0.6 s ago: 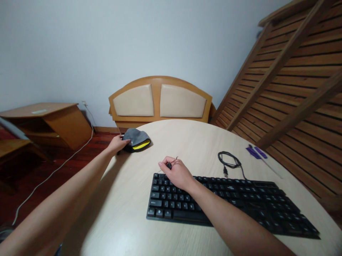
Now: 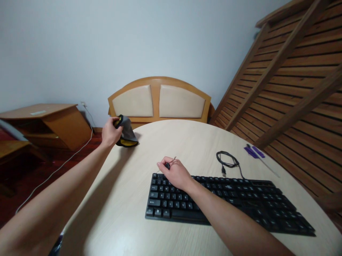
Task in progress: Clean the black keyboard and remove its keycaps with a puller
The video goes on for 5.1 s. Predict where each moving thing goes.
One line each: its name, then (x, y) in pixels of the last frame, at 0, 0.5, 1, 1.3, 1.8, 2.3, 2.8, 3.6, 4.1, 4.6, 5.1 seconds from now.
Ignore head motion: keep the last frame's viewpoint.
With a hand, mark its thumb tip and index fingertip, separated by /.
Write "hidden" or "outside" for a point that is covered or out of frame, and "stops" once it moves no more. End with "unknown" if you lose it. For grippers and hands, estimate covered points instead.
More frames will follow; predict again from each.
gray and yellow cleaning cloth: (126, 133) (130, 140) stops
left hand: (123, 127)/(120, 120) (138, 141)/(137, 137) (143, 144)/(142, 139) (143, 141)/(141, 137) (157, 171)/(155, 173) (154, 177)/(151, 177) (153, 177)/(151, 179) (152, 178)/(151, 180) (152, 178)/(151, 180) (152, 176)/(152, 179) (157, 170)/(158, 172)

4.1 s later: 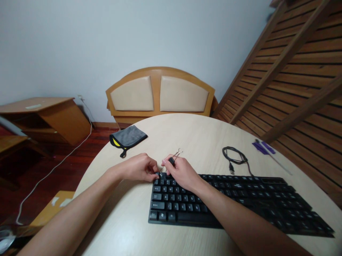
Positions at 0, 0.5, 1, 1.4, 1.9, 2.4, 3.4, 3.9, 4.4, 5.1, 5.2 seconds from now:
wire keycap puller with black handle: (172, 161) (171, 163) (174, 158) (174, 159) (175, 158) (179, 154) stops
black keycap: (162, 175) (162, 175) (162, 175) (162, 175) (162, 175) (158, 157) (158, 130) hidden hidden (156, 129) (156, 129)
left hand: (155, 177)/(154, 178) (156, 175)/(155, 177) (161, 168)/(162, 169) (160, 168)/(158, 172) (160, 169)/(161, 172) (158, 159)/(160, 157) (158, 132)/(158, 130) unknown
right hand: (164, 161)/(163, 168) (162, 162)/(161, 168) (166, 156)/(163, 164) (166, 157)/(163, 165) (166, 154)/(164, 163) (170, 150)/(167, 159) (169, 151)/(167, 160) (169, 152)/(166, 161) (168, 152)/(166, 161) (169, 148)/(165, 160) (169, 149)/(165, 160)

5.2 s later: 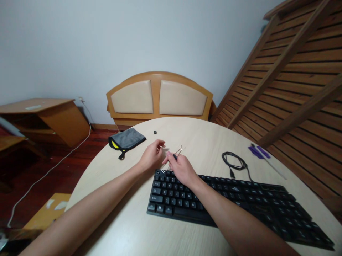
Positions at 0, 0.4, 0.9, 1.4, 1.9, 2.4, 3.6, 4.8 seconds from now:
left hand: (161, 149)/(165, 144) (162, 176)/(169, 168) (166, 174)/(167, 170) (167, 174)/(167, 172) (167, 174)/(168, 169) (169, 174)/(169, 173) (169, 175)/(169, 176) (167, 176)/(166, 173)
right hand: (166, 151)/(162, 163) (164, 162)/(161, 167) (173, 158)/(172, 160) (172, 159)/(171, 160) (171, 161)/(168, 161) (171, 160)/(168, 165) (171, 163)/(167, 171) (171, 162)/(169, 167)

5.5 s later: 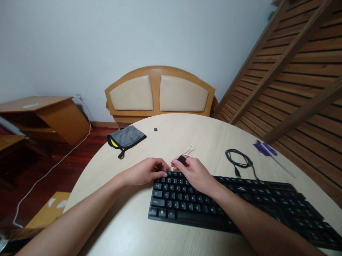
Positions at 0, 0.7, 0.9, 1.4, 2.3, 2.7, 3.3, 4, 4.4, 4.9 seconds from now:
wire keycap puller with black handle: (182, 159) (181, 161) (180, 161) (184, 157) (182, 162) (180, 165) (177, 165) (181, 161) (186, 155) (185, 156)
left hand: (168, 175)/(168, 174) (171, 175)/(168, 174) (172, 175)/(169, 176) (172, 176)/(173, 178) (167, 174)/(169, 172) (171, 177)/(170, 176) (171, 175)/(171, 176) (172, 175)/(172, 176) (169, 165)/(170, 167) (165, 162)/(167, 163)
right hand: (173, 162)/(172, 168) (173, 163)/(170, 161) (173, 162)/(171, 163) (174, 159)/(175, 157) (173, 162)/(172, 164) (170, 166)/(167, 169) (170, 166)/(166, 172) (173, 163)/(169, 169) (178, 155)/(175, 158) (177, 156)/(175, 160)

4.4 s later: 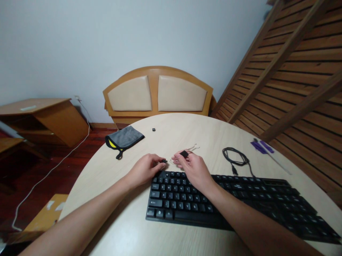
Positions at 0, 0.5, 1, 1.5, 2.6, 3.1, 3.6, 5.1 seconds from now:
wire keycap puller with black handle: (184, 154) (182, 155) (182, 156) (182, 156) (181, 156) (181, 156) (181, 156) (161, 157)
black keycap: (164, 161) (164, 162) (165, 158) (166, 153) (159, 129) (158, 129) hidden (156, 129)
left hand: (166, 165)/(168, 166) (163, 161)/(165, 162) (164, 158)/(166, 158) (165, 155)/(166, 152) (157, 130)/(159, 128) (157, 130)/(158, 129) (167, 131)/(170, 130) (165, 160)/(163, 160)
right hand: (176, 154)/(173, 158) (174, 155)/(172, 160) (174, 156)/(172, 160) (174, 155)/(172, 161) (174, 156)/(172, 161) (174, 156)/(172, 162) (173, 156)/(173, 162) (167, 181)/(165, 172)

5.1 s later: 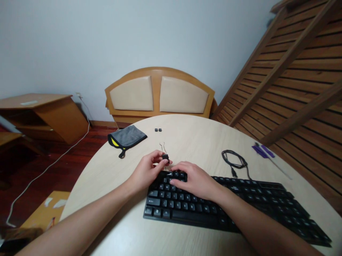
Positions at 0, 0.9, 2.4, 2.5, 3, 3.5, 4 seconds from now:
wire keycap puller with black handle: (166, 158) (168, 167) (164, 158) stops
black keycap: hidden hidden (173, 167) (175, 164) (172, 137) (167, 130) (165, 129)
left hand: (170, 160)/(167, 161) (171, 171)/(170, 173) (169, 162)/(165, 166) stops
right hand: (170, 181)/(168, 173) (173, 175)/(170, 175) (175, 167)/(172, 166) (176, 164)/(174, 164) (173, 137)/(170, 135) (164, 130)/(166, 127) (162, 131)/(164, 129)

